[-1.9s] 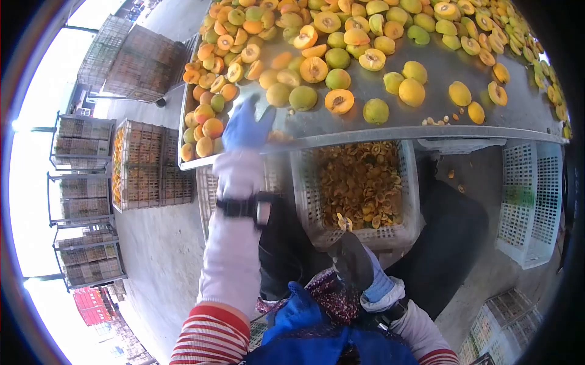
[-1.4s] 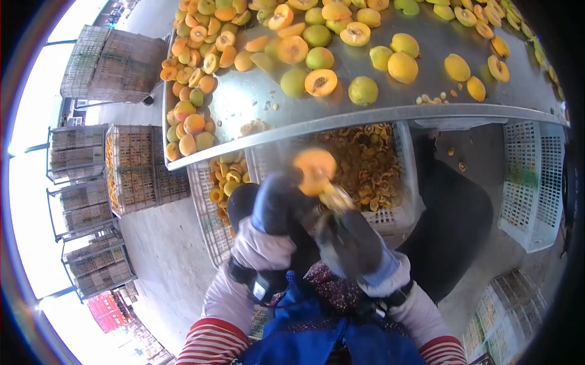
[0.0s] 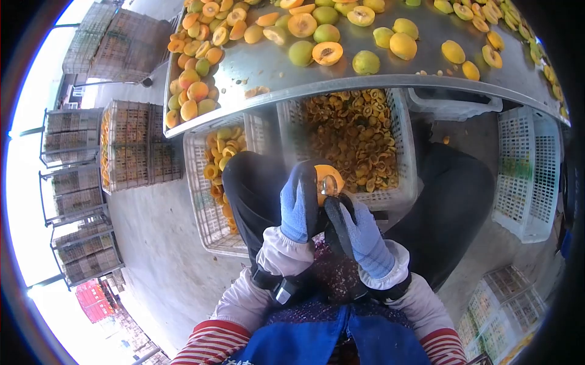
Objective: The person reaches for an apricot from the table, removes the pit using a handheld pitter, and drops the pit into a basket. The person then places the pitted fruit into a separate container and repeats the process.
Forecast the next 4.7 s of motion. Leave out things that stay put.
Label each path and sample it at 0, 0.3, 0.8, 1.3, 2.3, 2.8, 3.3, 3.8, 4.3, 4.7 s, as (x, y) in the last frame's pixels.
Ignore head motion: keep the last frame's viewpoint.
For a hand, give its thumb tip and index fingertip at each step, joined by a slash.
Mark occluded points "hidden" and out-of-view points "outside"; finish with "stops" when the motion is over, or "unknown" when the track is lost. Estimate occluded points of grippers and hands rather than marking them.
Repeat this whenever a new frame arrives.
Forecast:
metal handheld pitter: (329, 190) (328, 197) (338, 201) (339, 207) (353, 169) (356, 159) (336, 182) (340, 195) (343, 195) (342, 206)
orange apricot half: (326, 182) (328, 186) (335, 186) (348, 192) hidden hidden hidden hidden hidden hidden
green-skinned apricot half: (301, 52) (301, 52) (301, 52) (301, 52) (308, 48) (317, 158) (327, 174) (339, 182) (339, 184) (337, 191)
left hand: (307, 172)/(320, 167) (312, 179)/(319, 169) (326, 181)/(327, 168) (340, 181)/(350, 176) (314, 60)/(304, 36) (329, 158)/(316, 137) (319, 170)/(326, 158) (336, 172)/(338, 168) (339, 173)/(345, 168) (339, 185)/(342, 176)
right hand: (330, 221)/(332, 198) (329, 226)/(331, 204) (336, 221)/(341, 201) (349, 206)/(332, 234) (354, 176)/(338, 195) (360, 166)/(339, 189) (337, 206)/(345, 186) (337, 223)/(341, 203) (345, 210)/(338, 209) (343, 215)/(330, 226)

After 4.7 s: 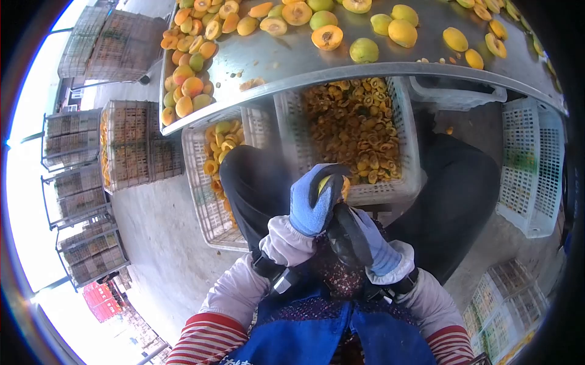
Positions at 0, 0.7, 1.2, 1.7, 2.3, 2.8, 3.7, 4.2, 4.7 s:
metal handheld pitter: (341, 202) (338, 210) (336, 217) (336, 218) (311, 214) (344, 138) outside outside (401, 19)
green-skinned apricot half: (335, 186) (343, 186) (337, 193) (313, 191) hidden hidden hidden hidden hidden
heap of apricot halves: hidden hidden hidden hidden outside outside outside (313, 25) (333, 22)
left hand: (338, 180)/(340, 170) (348, 186)/(352, 170) (341, 189)/(350, 180) (302, 180)/(319, 172) (272, 203)/(263, 190) (304, 132)/(307, 111) (195, 19)/(190, 11) (261, 12)/(255, 0) (219, 85)/(228, 62)
right hand: (342, 211)/(329, 222) (351, 205)/(338, 232) (345, 209)/(336, 236) (346, 208)/(338, 240) (327, 204)/(314, 239) (350, 157)/(356, 137) outside outside (399, 34)/(391, 32)

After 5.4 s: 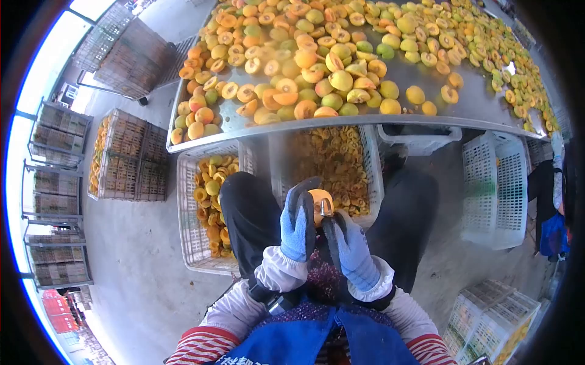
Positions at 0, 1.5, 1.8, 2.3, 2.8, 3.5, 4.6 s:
metal handheld pitter: (325, 210) (321, 213) (321, 217) (321, 224) (324, 214) (322, 191) (310, 200)
orange apricot half: (319, 205) (318, 194) (320, 195) (324, 207) (267, 198) hidden hidden
yellow apricot half: (266, 116) (266, 116) (266, 116) (266, 116) (266, 116) (278, 106) (311, 184)
left hand: (307, 197)/(313, 184) (311, 190)/(314, 178) (317, 194)/(316, 181) (320, 200)/(328, 197) (250, 187)/(261, 182) (283, 115)/(275, 103) (302, 174)/(307, 172)
right hand: (327, 232)/(333, 213) (320, 224)/(327, 208) (321, 225)/(318, 218) (328, 217)/(320, 238) (332, 213)/(318, 222) (331, 195)/(313, 203) (316, 212)/(321, 204)

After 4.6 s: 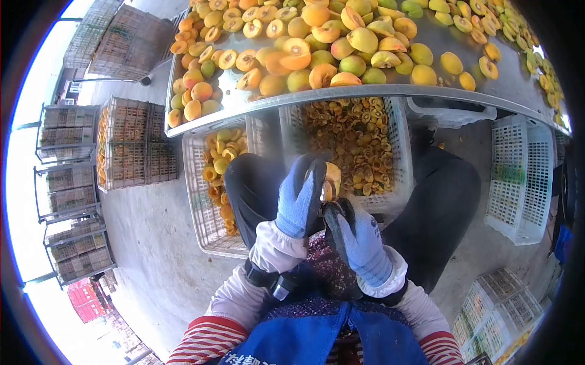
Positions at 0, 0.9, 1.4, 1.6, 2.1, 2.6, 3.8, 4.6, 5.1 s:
metal handheld pitter: (328, 196) (342, 212) (345, 199) (339, 184) (352, 167) (338, 174) (339, 212) (348, 170) (329, 185)
yellow apricot half: (329, 181) (348, 189) (221, 168) hidden hidden hidden hidden hidden hidden
orange apricot half: (250, 79) (250, 79) (250, 79) (250, 79) (271, 85) (331, 172) (339, 196) hidden hidden
orange apricot half: (277, 62) (277, 62) (277, 62) (277, 62) (277, 62) (277, 62) (277, 62) (265, 76) (323, 180)
left hand: (317, 166)/(324, 160) (342, 178)/(348, 169) (223, 164)/(216, 162) (259, 97)/(241, 98) (279, 93)/(274, 76) (315, 156)/(329, 150) (330, 179)/(344, 182) (273, 70)/(263, 56) (313, 162)/(322, 158)
right hand: (335, 213)/(342, 201) (349, 217)/(333, 221) (356, 197)/(344, 215) (347, 189)/(335, 204) (361, 180)/(346, 193) (339, 197)/(348, 180) (349, 209)/(339, 233) (358, 175)/(338, 191) (336, 205)/(336, 189)

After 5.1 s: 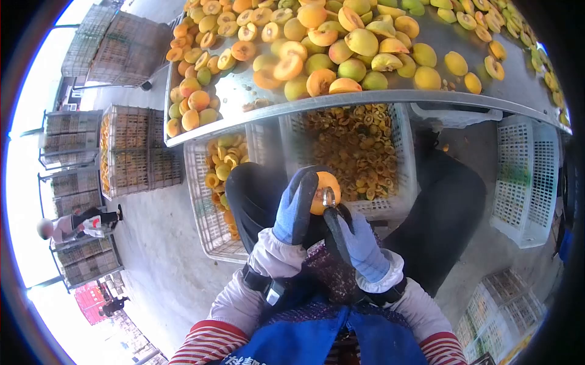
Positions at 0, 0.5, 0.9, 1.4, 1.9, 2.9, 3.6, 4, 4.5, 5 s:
metal handheld pitter: (328, 200) (335, 208) (342, 210) (338, 229) (331, 223) (338, 206) (330, 182) (336, 193) (339, 207) (335, 228)
orange apricot half: (323, 193) (333, 200) (340, 203) (341, 209) (333, 205) hidden hidden hidden hidden hidden
orange apricot half: (268, 78) (268, 78) (268, 78) (268, 78) (268, 78) (268, 78) (323, 166) (332, 182) (338, 192) (342, 208)
left hand: (311, 177)/(320, 171) (320, 190)/(328, 183) (326, 194)/(332, 184) (344, 202)/(349, 191) (319, 196)/(328, 188) (221, 158)/(205, 149) (321, 171)/(305, 146) (319, 176)/(321, 164) (328, 185)/(339, 179) (328, 194)/(348, 191)
right hand: (335, 220)/(336, 203) (334, 230)/(341, 211) (337, 230)/(343, 212) (353, 228)/(329, 254) (344, 216)/(334, 244) (346, 208)/(334, 226) (332, 204)/(325, 190) (334, 221)/(341, 203) (336, 229)/(342, 209) (347, 220)/(343, 246)

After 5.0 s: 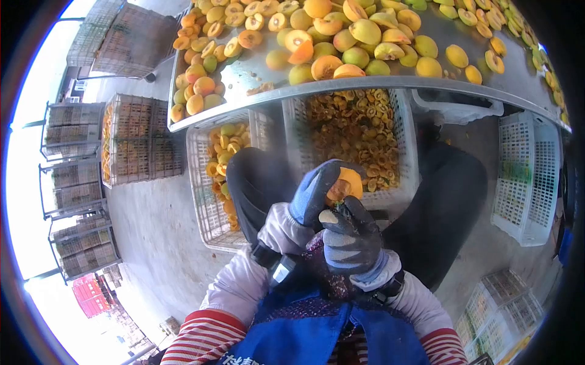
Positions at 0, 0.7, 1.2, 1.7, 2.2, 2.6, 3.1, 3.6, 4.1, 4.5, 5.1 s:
metal handheld pitter: (338, 204) (345, 169) (343, 161) (336, 180) (347, 199) (351, 210) (344, 176) (365, 160) (350, 173) (355, 182) (353, 194)
yellow-orange apricot half: (278, 60) (278, 60) (328, 125) (336, 168) (359, 181) (355, 194) hidden hidden hidden hidden hidden
large orange apricot half: (326, 68) (326, 68) (326, 68) (326, 68) (326, 68) (326, 68) (326, 68) (322, 72) (343, 160) (357, 169) (354, 181)
left hand: (331, 169)/(351, 169) (277, 66)/(258, 55) (322, 155)/(312, 120) (313, 167)/(320, 159) (332, 172)/(342, 166) (352, 177)/(370, 188) (238, 112)/(234, 110) (323, 71)/(316, 57) (328, 139)/(329, 130) (346, 156)/(345, 141) (349, 166)/(347, 155)
right hand: (350, 198)/(346, 222) (353, 176)/(337, 192) (344, 175)/(327, 182) (335, 201)/(344, 185) (348, 214)/(354, 193) (363, 203)/(350, 231) (354, 182)/(337, 200) (366, 167)/(348, 180) (351, 201)/(356, 178) (354, 203)/(366, 180) (349, 213)/(356, 194)

